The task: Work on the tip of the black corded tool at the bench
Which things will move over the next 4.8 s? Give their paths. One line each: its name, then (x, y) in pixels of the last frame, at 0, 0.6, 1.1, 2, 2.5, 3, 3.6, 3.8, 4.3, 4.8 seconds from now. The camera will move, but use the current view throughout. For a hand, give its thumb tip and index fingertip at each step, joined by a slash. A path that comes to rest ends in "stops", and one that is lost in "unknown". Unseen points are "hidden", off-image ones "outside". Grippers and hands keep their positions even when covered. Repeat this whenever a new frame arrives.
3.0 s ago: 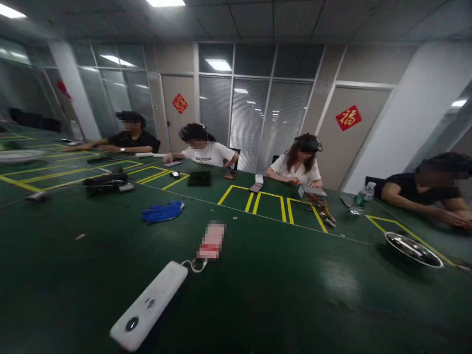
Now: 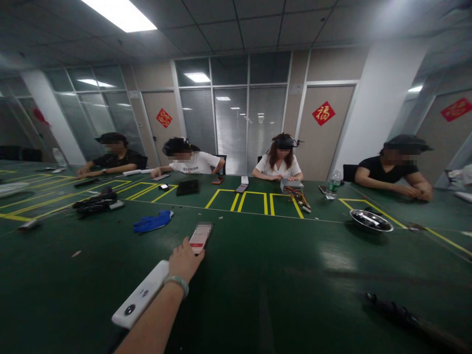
black corded electric screwdriver: (417, 325) (417, 325) (376, 310) (271, 278) (271, 279) (263, 277) (266, 279) stops
pink smartphone: (200, 238) (178, 234) stops
white power bank: (142, 294) (115, 297) (130, 291) stops
left hand: (202, 250)/(188, 239) (179, 246)/(165, 238) (240, 272)/(239, 246) (266, 281)/(267, 268) (266, 281)/(265, 269) (294, 297)/(298, 285) (309, 308)/(309, 299) stops

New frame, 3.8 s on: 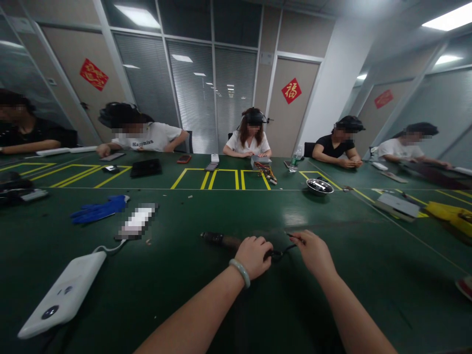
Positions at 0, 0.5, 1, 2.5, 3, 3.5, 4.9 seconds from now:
black corded electric screwdriver: (236, 243) (238, 243) (237, 242) (275, 242) (307, 244) (383, 249) (383, 249)
left hand: (272, 258)/(272, 251) (274, 257)/(274, 253) (274, 257)/(274, 251) (258, 255)/(267, 243) (254, 267)/(256, 241) (255, 269)/(256, 245) (255, 271)/(256, 245)
right hand: (295, 238)/(290, 237) (288, 251)/(283, 249) (284, 252)/(279, 250) (317, 246)/(317, 248) unknown

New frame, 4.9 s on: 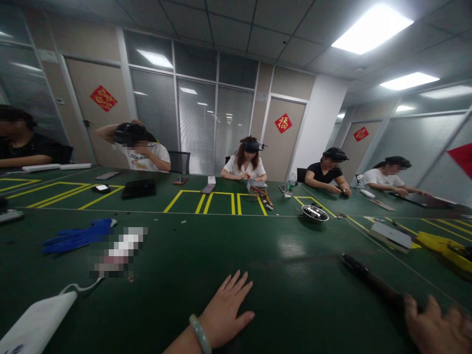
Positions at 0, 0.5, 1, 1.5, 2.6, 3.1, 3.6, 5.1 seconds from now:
black corded electric screwdriver: (380, 284) (328, 272) (313, 269) (205, 284) (209, 282) (209, 282) (208, 283) (368, 282)
left hand: (255, 317)/(255, 283) (254, 316)/(254, 283) (255, 314)/(256, 282) (243, 300)/(244, 262) (251, 297)/(253, 290) (253, 296)/(254, 291) (252, 297)/(255, 293) (253, 309)/(251, 277)

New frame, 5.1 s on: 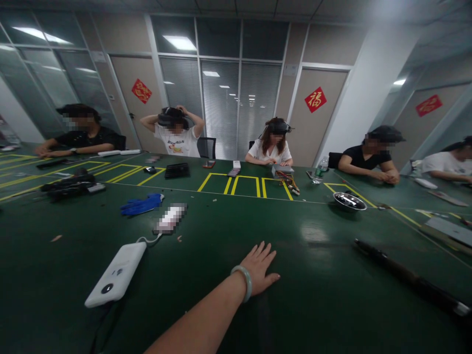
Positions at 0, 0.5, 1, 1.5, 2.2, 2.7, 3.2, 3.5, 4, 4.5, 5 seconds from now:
black corded electric screwdriver: (406, 275) (406, 275) (406, 275) (406, 275) (406, 275) (406, 275) (411, 280) (407, 278) (354, 269) (239, 251) (241, 250)
left hand: (280, 278)/(278, 252) (280, 277)/(278, 253) (281, 277)/(279, 253) (279, 290)/(293, 267) (276, 290)/(290, 267) (285, 288)/(291, 264) (286, 287)/(291, 266) (287, 287)/(292, 266) (287, 287)/(292, 261) (271, 272)/(278, 245) (278, 270)/(283, 252)

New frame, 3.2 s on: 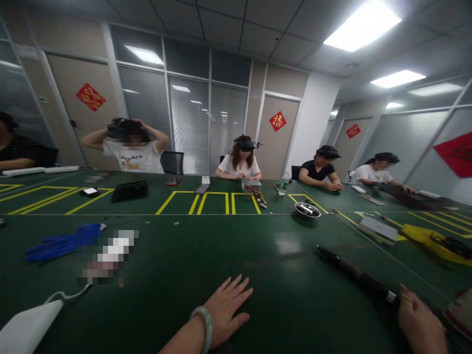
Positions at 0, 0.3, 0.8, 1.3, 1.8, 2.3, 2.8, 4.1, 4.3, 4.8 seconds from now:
black corded electric screwdriver: (356, 275) (354, 274) (314, 276) (201, 282) (204, 280) (204, 282) (207, 280) (215, 282) stops
left hand: (249, 317)/(255, 289) (249, 316)/(255, 289) (249, 317)/(255, 283) (235, 301)/(242, 268) (242, 297)/(248, 274) (243, 295)/(249, 283) (246, 292)/(249, 284) (256, 290)/(257, 286) stops
right hand: (401, 296)/(401, 285) (387, 285)/(384, 284) (335, 280)/(329, 280) (240, 278)/(233, 273) (277, 323)/(273, 312) (277, 262)/(275, 263) (271, 281)/(268, 282) (268, 285)/(266, 286) stops

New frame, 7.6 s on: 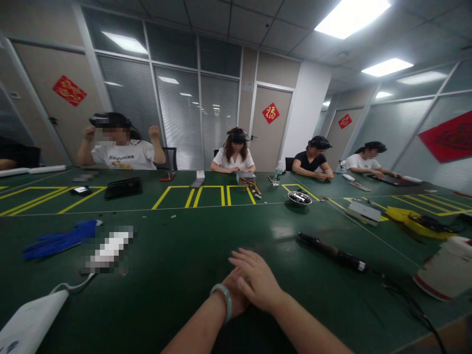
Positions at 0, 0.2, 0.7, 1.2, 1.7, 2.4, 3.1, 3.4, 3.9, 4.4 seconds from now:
black corded electric screwdriver: (333, 253) (333, 253) (333, 253) (333, 253) (333, 254) (237, 268) (216, 270) (215, 271) (217, 270) (219, 270)
right hand: (241, 281)/(232, 262) (235, 283)/(227, 272) (238, 282)/(229, 270) (360, 256)/(367, 254) (347, 264)/(352, 258) (264, 274)/(264, 261) (287, 296)/(282, 291) (288, 289)/(284, 288) (284, 285)/(280, 287) (276, 254)/(273, 254)

